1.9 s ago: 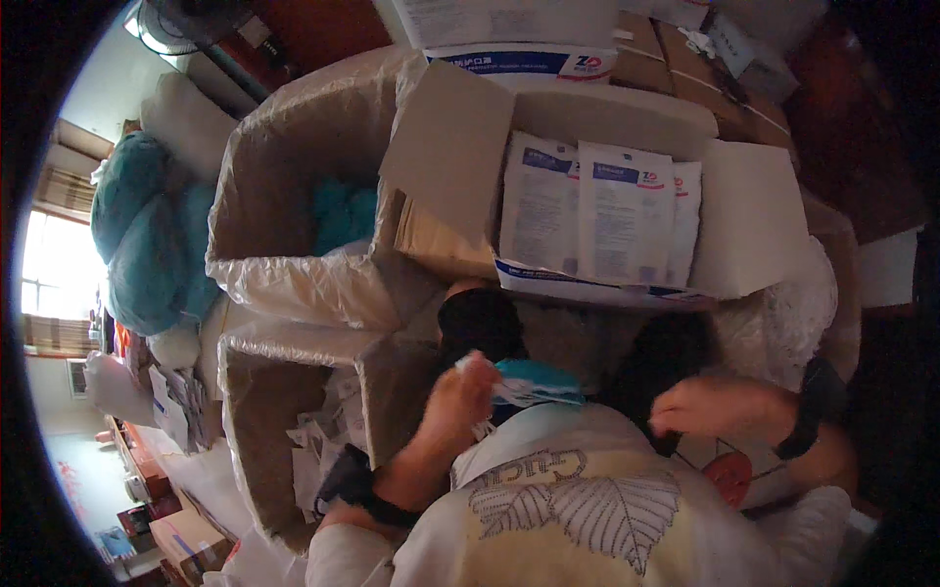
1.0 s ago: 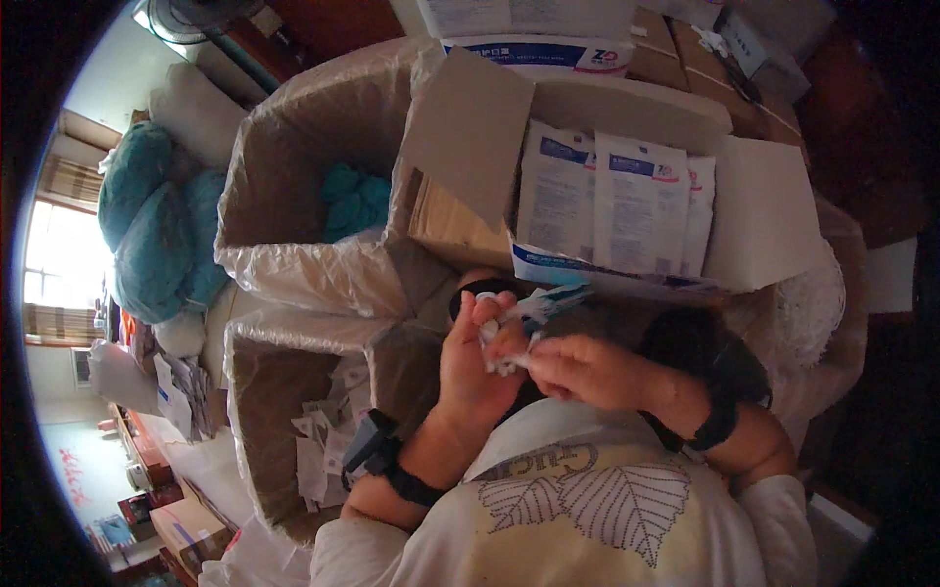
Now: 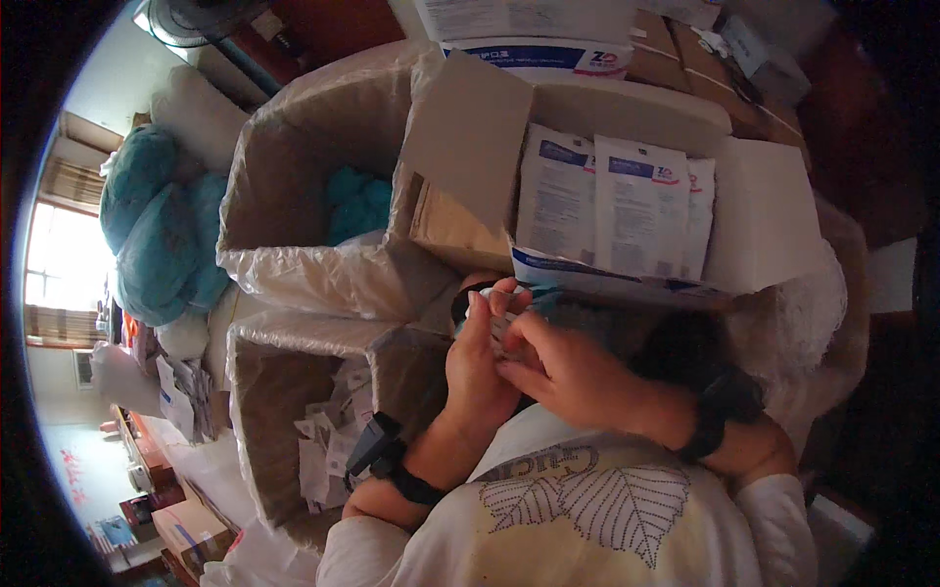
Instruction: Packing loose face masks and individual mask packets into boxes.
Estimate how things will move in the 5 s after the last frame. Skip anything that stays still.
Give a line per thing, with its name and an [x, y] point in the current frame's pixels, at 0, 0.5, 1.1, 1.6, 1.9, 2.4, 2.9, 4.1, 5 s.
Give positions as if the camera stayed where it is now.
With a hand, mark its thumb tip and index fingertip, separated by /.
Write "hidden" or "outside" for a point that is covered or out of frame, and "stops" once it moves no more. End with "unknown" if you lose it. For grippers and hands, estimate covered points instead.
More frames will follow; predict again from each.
stack of teal face masks: [540, 298] [553, 312] [451, 291] [534, 294] [503, 270] [517, 318] [482, 334] [546, 296] [547, 304]
left hand: [468, 294]/[501, 306] [442, 282]/[469, 308] [351, 285]/[376, 294] [428, 286]/[451, 300] [451, 290]/[482, 317] [445, 312]/[459, 356] [384, 313]/[403, 339] [464, 322]/[489, 331] [470, 323]/[514, 309]
right hand: [509, 366]/[515, 348] [536, 399]/[551, 405] [585, 422]/[593, 439] [496, 358]/[499, 351] [500, 354]/[504, 338] [552, 420]/[556, 421] [605, 417]/[607, 430] [528, 353]/[527, 333] [517, 368]/[497, 347]

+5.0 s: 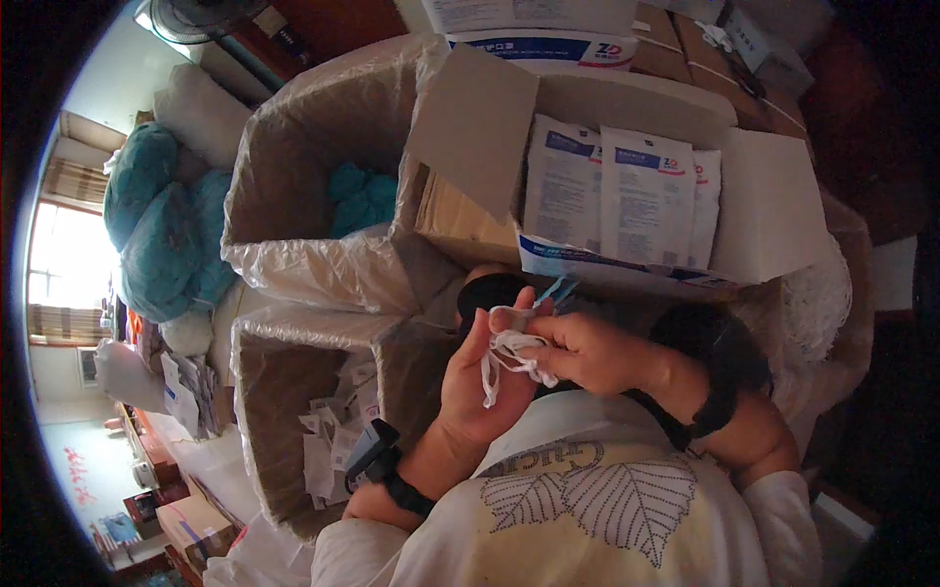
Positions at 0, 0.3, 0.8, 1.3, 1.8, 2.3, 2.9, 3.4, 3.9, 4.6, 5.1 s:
stack of teal face masks: [554, 293] [559, 293] [544, 317] [547, 344] [552, 424] [553, 416] [529, 398] [568, 432] [461, 401] [513, 399] [543, 416]
bunch of white elastic mask straps: hidden hidden hidden hidden hidden hidden [586, 302] [625, 424] [671, 334] [579, 391] [600, 402]
left hand: [476, 312]/[521, 299] [477, 312]/[526, 295] [443, 311]/[472, 325] [443, 315]/[467, 337] [374, 279]/[457, 276] [551, 356]/[538, 336] [510, 337]/[498, 342] [543, 407]/[537, 403] [489, 330]/[519, 345] [456, 312]/[478, 300] [547, 362]/[541, 365]
right hand: [523, 358]/[503, 337] [526, 366]/[517, 357] [579, 336]/[562, 343] [593, 346]/[595, 311] [543, 386]/[532, 360] [546, 371]/[553, 355] [559, 339]/[556, 329] [626, 459]/[646, 448] [684, 363]/[682, 342] [573, 396]/[554, 375] [611, 385]/[607, 372]

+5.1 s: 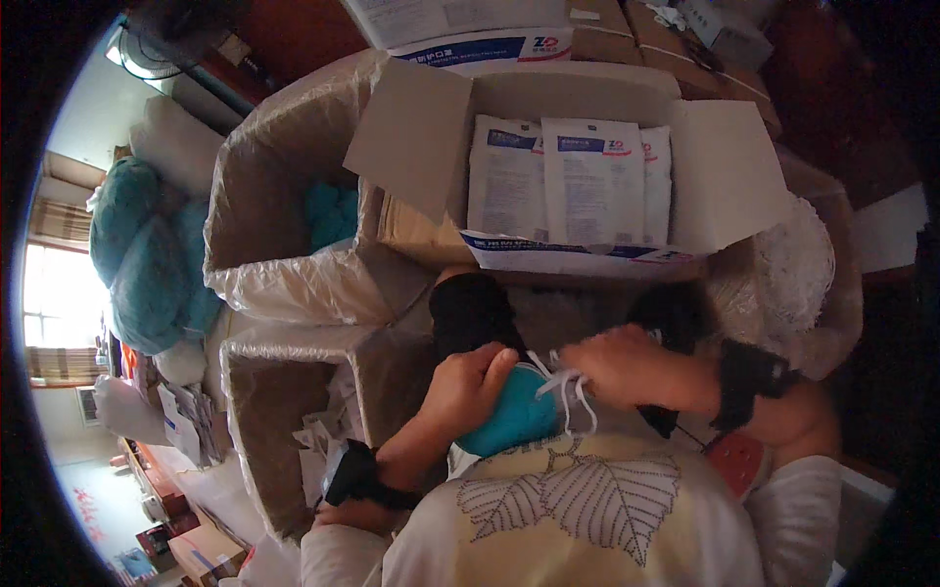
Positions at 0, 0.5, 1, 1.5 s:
stack of teal face masks: [510, 408] [540, 428] [548, 410] [432, 330]
bunch of white elastic mask straps: [567, 390] [608, 419] [673, 424] [736, 341]
left hand: [505, 354]/[504, 359] [533, 380]/[530, 396] [538, 367]/[536, 384] [389, 307]/[421, 315]
right hand: [575, 371]/[571, 360] [605, 421]/[600, 417] [675, 444]/[647, 417] [740, 353]/[731, 315]

